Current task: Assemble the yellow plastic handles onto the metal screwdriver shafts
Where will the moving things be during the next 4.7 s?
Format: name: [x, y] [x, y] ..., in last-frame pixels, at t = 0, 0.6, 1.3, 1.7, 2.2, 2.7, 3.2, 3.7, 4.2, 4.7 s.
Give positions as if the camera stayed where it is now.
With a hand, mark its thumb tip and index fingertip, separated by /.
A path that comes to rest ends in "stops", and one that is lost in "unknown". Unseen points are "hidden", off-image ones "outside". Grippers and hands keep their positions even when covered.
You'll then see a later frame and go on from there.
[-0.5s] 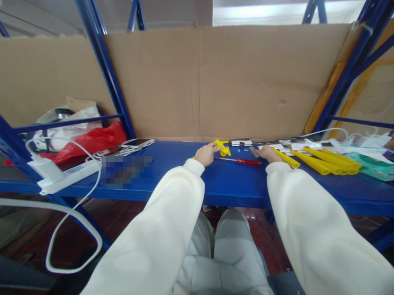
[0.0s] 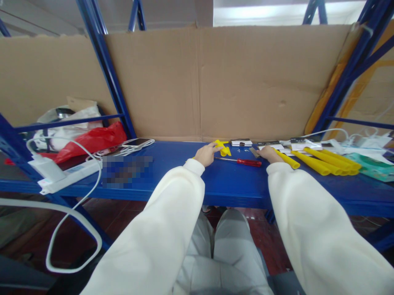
yellow T-shaped scraper handle: [217, 147] [217, 147] [217, 147] [218, 147] [215, 153] [211, 144] [211, 144] [212, 144] [218, 147] [225, 141]
small yellow clamp plate: hidden hidden hidden hidden [229, 152] [236, 143] [230, 150] stops
left hand: [212, 153]/[223, 148] [212, 153]/[223, 148] [213, 153]/[225, 149] [213, 154]/[225, 151] [216, 158]/[230, 153] [207, 151]/[215, 143] [207, 151]/[215, 143] [207, 151]/[216, 143] [210, 153]/[219, 143] [213, 153]/[219, 139]
right hand: [257, 151]/[261, 152] [251, 153]/[257, 154] [253, 153]/[258, 152] [250, 148]/[253, 148] [231, 151]/[222, 148] [234, 146]/[235, 140] [227, 149]/[228, 148] [228, 150]/[228, 147] [225, 143]/[225, 144] [237, 136]/[237, 134]

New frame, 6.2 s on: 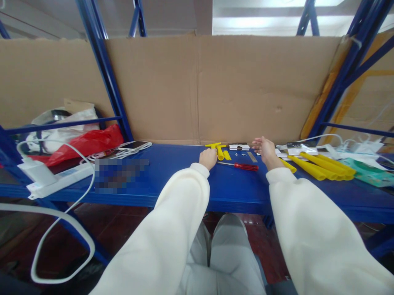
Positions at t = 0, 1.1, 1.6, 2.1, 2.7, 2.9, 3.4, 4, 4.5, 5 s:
yellow T-shaped scraper handle: [287, 166] [287, 166] [287, 166] [287, 166] [287, 166] [287, 166] [287, 166] [287, 166] [280, 160] [273, 151]
black and white card sleeve: [267, 150] [267, 150] [267, 150] [267, 150] [267, 150] [267, 150] [267, 150] [267, 150] [266, 149] [265, 141]
right hand: [261, 136]/[255, 139] [256, 139]/[251, 143] [255, 150]/[252, 149] [252, 157]/[255, 156] [251, 161]/[253, 160] [252, 161]/[252, 161] [252, 159]/[251, 161] [266, 153]/[268, 150] [270, 158]/[273, 154] [265, 151]/[269, 147]

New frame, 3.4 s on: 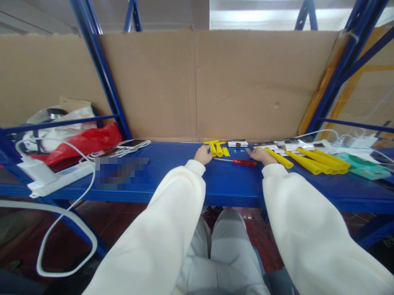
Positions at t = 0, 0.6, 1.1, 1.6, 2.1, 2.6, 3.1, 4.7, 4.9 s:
yellow T-shaped scraper handle: [278, 158] [278, 158] [275, 156] [268, 147] [232, 146] [233, 141] [224, 138] [203, 153] [204, 154]
black and white card sleeve: [264, 145] [264, 145] [263, 145] [262, 137] [221, 140] [226, 137] [225, 136] [231, 142] [237, 138]
left hand: [209, 152]/[212, 145] [209, 152]/[213, 145] [209, 152]/[214, 145] [211, 150]/[214, 142] [217, 145]/[217, 140] [224, 143]/[222, 136] [229, 143]/[231, 138] [198, 141]/[195, 137] [201, 144]/[193, 138]
right hand: [250, 155]/[249, 158] [263, 149]/[266, 146] [268, 154]/[271, 150] [262, 147]/[266, 144] [231, 148]/[229, 142] [233, 145]/[231, 137] [228, 144]/[229, 135] [236, 133]/[243, 140] [246, 134]/[252, 136]

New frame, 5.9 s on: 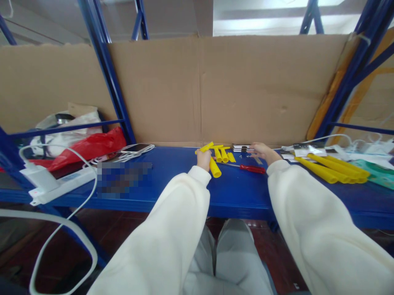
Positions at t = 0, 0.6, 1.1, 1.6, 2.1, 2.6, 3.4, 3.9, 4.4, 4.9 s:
yellow T-shaped scraper handle: [212, 163] [210, 163] [200, 164] [202, 168] stops
left hand: [211, 150]/[206, 146] [209, 148]/[210, 147] [202, 153]/[206, 154] [204, 156]/[209, 156] [204, 154]/[209, 158] [204, 153]/[208, 157] [205, 154]/[208, 158] stops
right hand: [250, 148]/[249, 142] [244, 165]/[251, 164] [241, 172]/[243, 169] [241, 169]/[244, 166] [239, 166]/[243, 163] [240, 166]/[243, 163] [241, 165]/[242, 163] [245, 162]/[242, 162] stops

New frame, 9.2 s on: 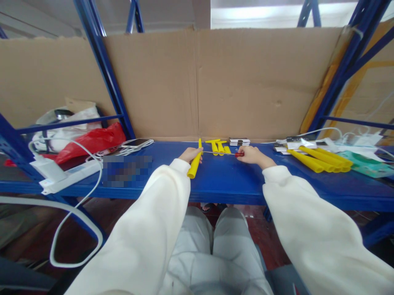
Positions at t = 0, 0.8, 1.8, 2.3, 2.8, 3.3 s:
right hand: [239, 157]/[238, 156] [241, 159]/[239, 156] [242, 159]/[240, 157] [241, 160]/[239, 157] [239, 162]/[240, 160] [220, 159]/[218, 156]

